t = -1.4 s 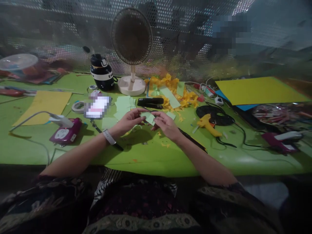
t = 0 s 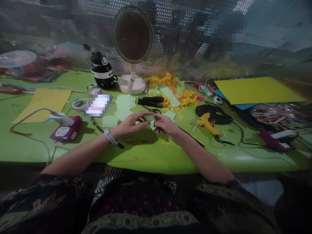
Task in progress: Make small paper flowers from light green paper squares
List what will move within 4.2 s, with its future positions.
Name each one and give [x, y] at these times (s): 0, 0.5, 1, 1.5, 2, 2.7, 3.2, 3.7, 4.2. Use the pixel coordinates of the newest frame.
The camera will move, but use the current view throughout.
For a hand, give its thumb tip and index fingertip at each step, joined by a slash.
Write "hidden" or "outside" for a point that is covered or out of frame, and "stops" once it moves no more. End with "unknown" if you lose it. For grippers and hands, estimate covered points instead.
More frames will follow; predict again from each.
left hand: [149, 124]/[155, 115] [152, 131]/[154, 118] [152, 129]/[153, 117] [151, 127]/[152, 118] [151, 129]/[152, 119] [147, 124]/[148, 107] [147, 122]/[149, 108] [144, 124]/[153, 113] [142, 125]/[154, 115]
right hand: [150, 124]/[149, 119] [150, 128]/[146, 120] [149, 126]/[147, 120] [150, 121]/[148, 121] [144, 125]/[150, 127] [148, 123]/[152, 125] [146, 124]/[150, 126] [151, 123]/[151, 123] [152, 125]/[152, 125]

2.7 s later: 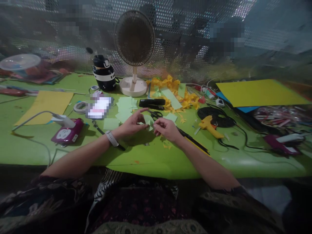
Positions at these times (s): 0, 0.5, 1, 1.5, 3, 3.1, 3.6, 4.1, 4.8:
left hand: [149, 126]/[149, 110] [149, 125]/[151, 111] [145, 126]/[155, 116] [144, 128]/[155, 118] [149, 124]/[151, 115] [149, 124]/[151, 115] [148, 124]/[150, 112] [146, 122]/[146, 112] [147, 122]/[149, 113]
right hand: [150, 126]/[154, 128] [148, 127]/[151, 129] [153, 125]/[152, 126] [153, 127]/[153, 128] [155, 123]/[151, 120] [154, 123]/[150, 120] [152, 125]/[147, 120] [147, 130]/[144, 119] [154, 122]/[150, 119]

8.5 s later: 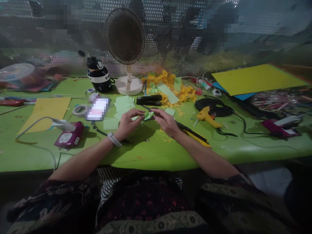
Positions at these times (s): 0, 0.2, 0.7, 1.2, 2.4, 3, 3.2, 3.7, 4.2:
right hand: [154, 117]/[149, 111] [153, 117]/[149, 112] [154, 117]/[151, 114] [152, 119]/[150, 114] [152, 114]/[152, 114] [153, 117]/[150, 115] [153, 118]/[148, 116] [154, 118]/[148, 116] [153, 119]/[148, 118]

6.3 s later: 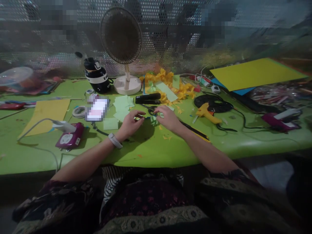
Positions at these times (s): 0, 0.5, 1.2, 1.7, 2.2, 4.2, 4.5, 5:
light green paper square: [122, 116] [122, 116] [122, 116] [122, 116] [122, 116] hidden [121, 111] [126, 109]
left hand: [144, 118]/[145, 115] [132, 108]/[134, 106] [124, 114]/[119, 110] [126, 112]/[122, 110] [129, 110]/[126, 108] unknown
right hand: [157, 116]/[152, 114] [172, 103]/[167, 102] [166, 107]/[163, 107] [155, 120]/[154, 121] [173, 99]/[171, 99] [157, 113]/[159, 111] [154, 113]/[156, 110] [153, 113]/[156, 111]

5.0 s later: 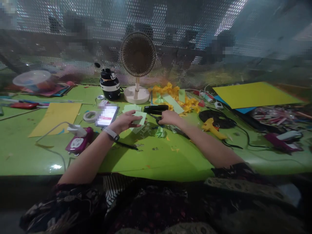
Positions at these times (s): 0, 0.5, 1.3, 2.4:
black-handled scissors: [157, 118] [158, 119] [160, 117] [161, 125]
left hand: [142, 118]/[140, 114] [142, 118]/[139, 116] [143, 117]/[142, 115] [147, 118]/[146, 119]
right hand: [159, 124]/[162, 121] [161, 124]/[162, 118] [164, 122]/[164, 119] [157, 133]/[162, 130]

